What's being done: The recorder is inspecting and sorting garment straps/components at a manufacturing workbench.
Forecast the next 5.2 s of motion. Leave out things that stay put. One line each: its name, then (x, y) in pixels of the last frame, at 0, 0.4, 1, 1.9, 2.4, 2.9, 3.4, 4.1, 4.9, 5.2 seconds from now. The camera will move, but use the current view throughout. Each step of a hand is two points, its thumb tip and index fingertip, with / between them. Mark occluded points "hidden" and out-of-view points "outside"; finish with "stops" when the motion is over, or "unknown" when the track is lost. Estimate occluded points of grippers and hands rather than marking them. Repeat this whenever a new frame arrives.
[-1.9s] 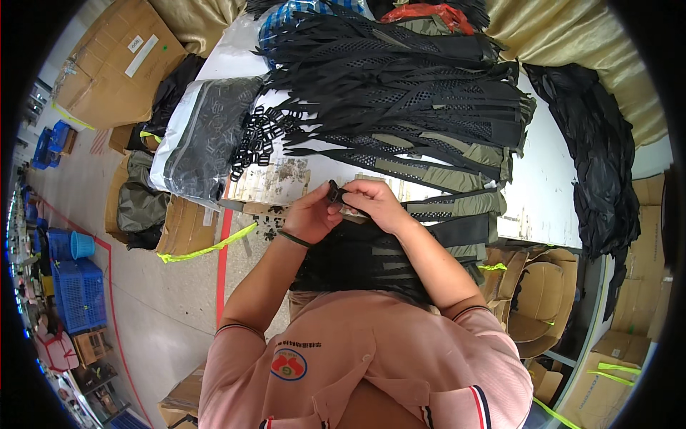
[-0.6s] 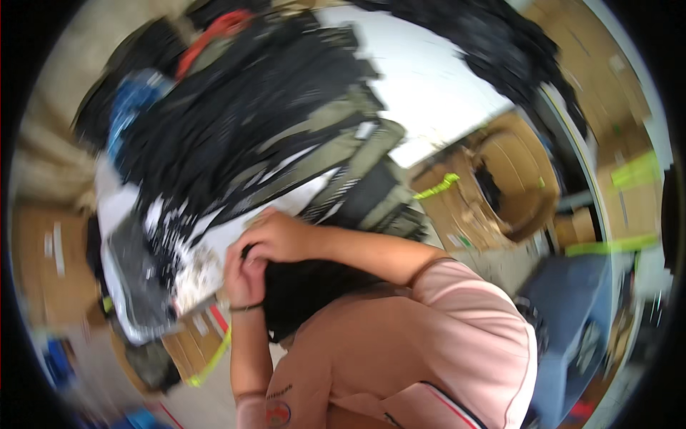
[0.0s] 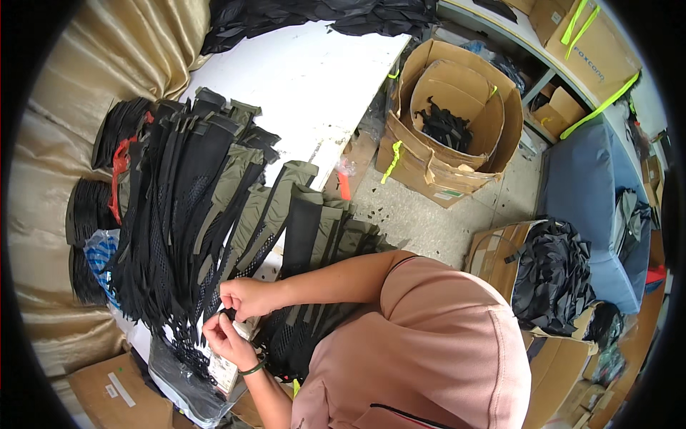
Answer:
black and olive mesh strap with buckle: (263, 241) (264, 235) (261, 233) (270, 229) (241, 273) (203, 256) (200, 224) (219, 246) hidden hidden
left hand: (222, 317)/(222, 319) (233, 313)/(231, 314) (245, 298)/(229, 295) (245, 307)/(238, 304) (154, 274)/(148, 266) (77, 266)/(76, 239) (48, 206)/(56, 185) (85, 264)/(90, 254) (309, 346)/(338, 334) (312, 332)/(340, 314)
right hand: (240, 323)/(231, 307) (243, 313)/(236, 297) (240, 291)/(233, 279) (234, 293)/(237, 292) (272, 281)/(248, 272) (238, 280)/(211, 249) (236, 238)/(236, 222) (264, 245)/(257, 234) (311, 312)/(277, 285) (326, 326)/(304, 310)

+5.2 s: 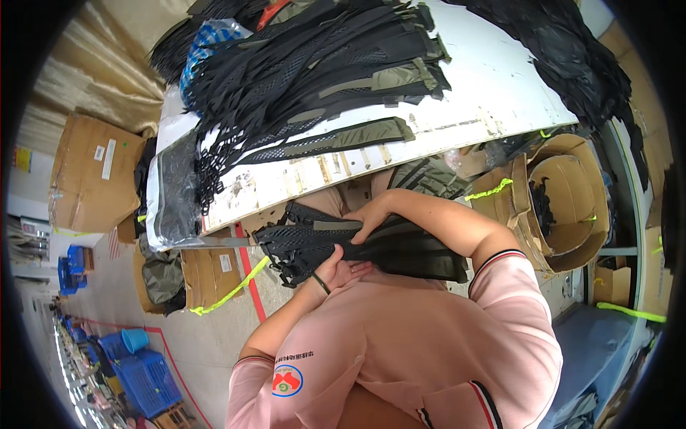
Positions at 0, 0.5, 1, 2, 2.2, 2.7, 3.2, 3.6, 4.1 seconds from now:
bundle of black and olive straps: (359, 241) (403, 202) (551, 201) stops
black and olive mesh strap: (327, 140) (327, 140) (327, 140) (327, 140) (327, 140) (331, 161) (353, 163) (358, 192) (362, 226)
left hand: (338, 244)/(369, 252) (397, 201)/(395, 190) (591, 185)/(573, 142) (347, 193)/(349, 189) (357, 189)/(360, 187) (297, 179)/(297, 173) (311, 190)/(310, 173) (299, 216)/(305, 209) (321, 118)/(324, 96)
right hand: (359, 248)/(344, 223) (399, 230)/(405, 168) (582, 196)/(568, 174) (512, 204)/(519, 200) (514, 160)/(513, 156) (367, 155)/(360, 147) (405, 147)/(401, 136) (436, 184)/(420, 175) (378, 54)/(376, 34)

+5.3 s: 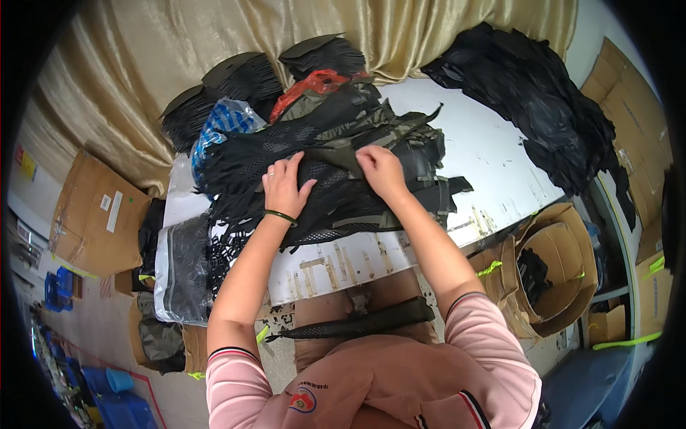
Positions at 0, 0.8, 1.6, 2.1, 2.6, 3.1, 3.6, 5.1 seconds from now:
black and olive mesh strap: (322, 157) (307, 250) (315, 292) (317, 302) (314, 316) (315, 316) (342, 300) hidden
left hand: (312, 182)/(302, 155) (360, 227)/(351, 224) (370, 275)/(365, 270) (344, 273)/(350, 266) (351, 272)/(351, 279) (346, 268)/(352, 283) (343, 306)/(339, 308) (401, 282)/(400, 275)
right hand: (358, 158)/(362, 151) (362, 221)/(353, 196) (382, 239)/(382, 243) (368, 290)/(361, 289) (369, 269)/(374, 264) (363, 281)/(366, 277) (387, 263)/(390, 264) (409, 292)/(415, 277)

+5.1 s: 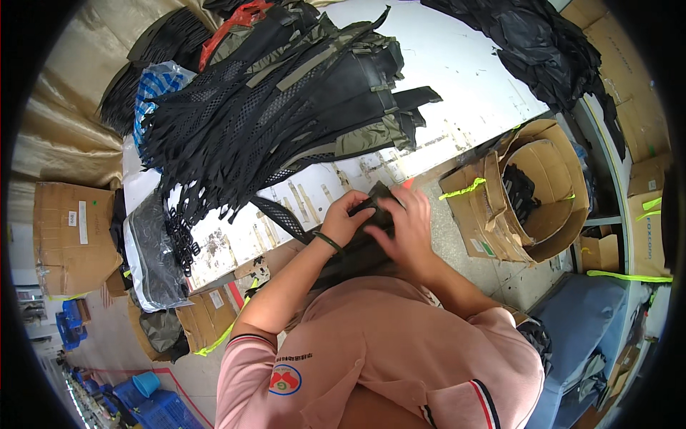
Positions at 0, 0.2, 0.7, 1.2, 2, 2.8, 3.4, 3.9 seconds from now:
black and olive mesh strap: (327, 238) (325, 240) (321, 253) (319, 257) (311, 269) (331, 272) (338, 272) hidden
black and olive mesh strap: (327, 124) (327, 124) (327, 124) (327, 124) (327, 124) (337, 121) (325, 224) (333, 256)
left hand: (373, 213)/(370, 205) (367, 216)/(362, 213) (367, 233)/(364, 229) (353, 227)/(356, 220) (347, 216)/(347, 226) (304, 290)/(292, 278) (369, 191)/(373, 181) (366, 216)/(365, 213)
right hand: (381, 225)/(385, 207) (385, 208)/(379, 195) (379, 197)/(380, 198) (374, 220)/(365, 219) (360, 215)/(364, 212) (387, 102)/(402, 97) (407, 210)/(393, 210) (381, 229)/(381, 203)

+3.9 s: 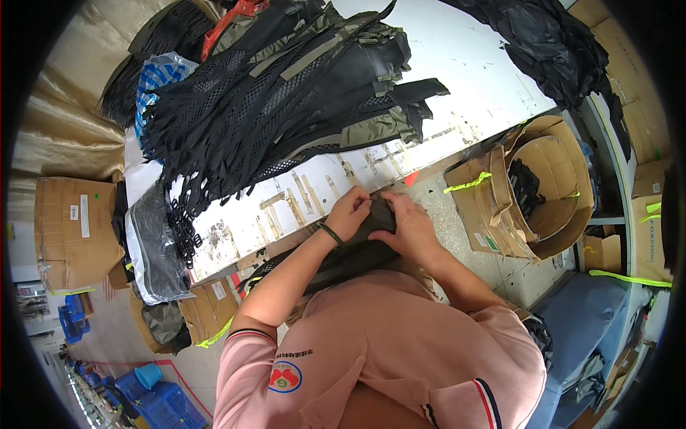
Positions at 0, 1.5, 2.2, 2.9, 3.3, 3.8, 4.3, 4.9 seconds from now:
black and olive mesh strap: (338, 249) (333, 258) (350, 260) (350, 260) (350, 260) hidden hidden hidden
black and olive mesh strap: (322, 144) (322, 144) (322, 144) (310, 206) (308, 217) (309, 237) stops
left hand: (372, 209)/(370, 205) (361, 222)/(367, 216) (355, 266)/(351, 248) (369, 197)/(363, 187) (368, 203)/(360, 200) (364, 212)/(368, 206) (365, 211)/(370, 202) (357, 194)/(362, 207)
right hand: (386, 222)/(387, 196) (378, 222)/(381, 218) (404, 160)/(417, 153) (383, 184)/(388, 178) (377, 177)/(381, 178) (378, 198)/(372, 198) (376, 207)/(380, 204) (397, 183)/(397, 186)

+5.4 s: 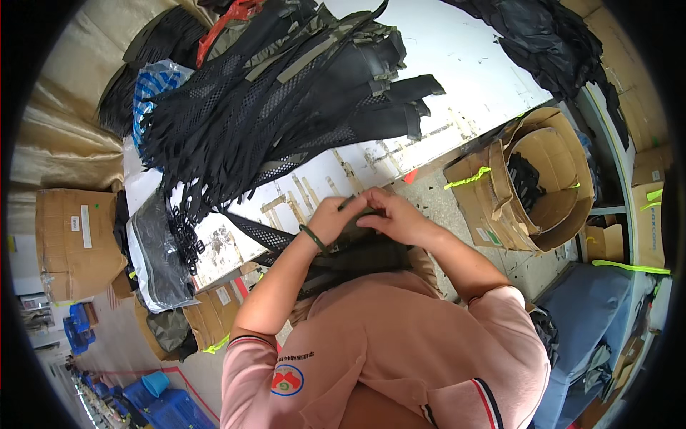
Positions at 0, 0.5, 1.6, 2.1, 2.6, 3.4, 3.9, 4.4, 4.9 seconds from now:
black and olive mesh strap: (316, 242) (348, 261) (352, 266) (352, 266) hidden hidden hidden hidden hidden
black and olive mesh strap: hidden hidden (330, 133) (338, 158) (332, 256) (335, 259) (339, 251) (346, 254) (347, 248)
left hand: (360, 198)/(364, 211) (312, 298)/(302, 290) (278, 172)/(265, 149) (326, 189)/(311, 159) (375, 214)/(366, 215) (370, 237)/(362, 235) (351, 223)/(355, 215) (362, 229)/(364, 226) (356, 210)/(364, 225)
right hand: (361, 221)/(363, 207) (415, 217)/(421, 211) (377, 119)/(389, 102) (404, 136)/(410, 112) (385, 211)/(384, 193) (370, 204)/(376, 212) (376, 218)/(370, 219) (377, 216)/(380, 211) (380, 198)/(382, 201)

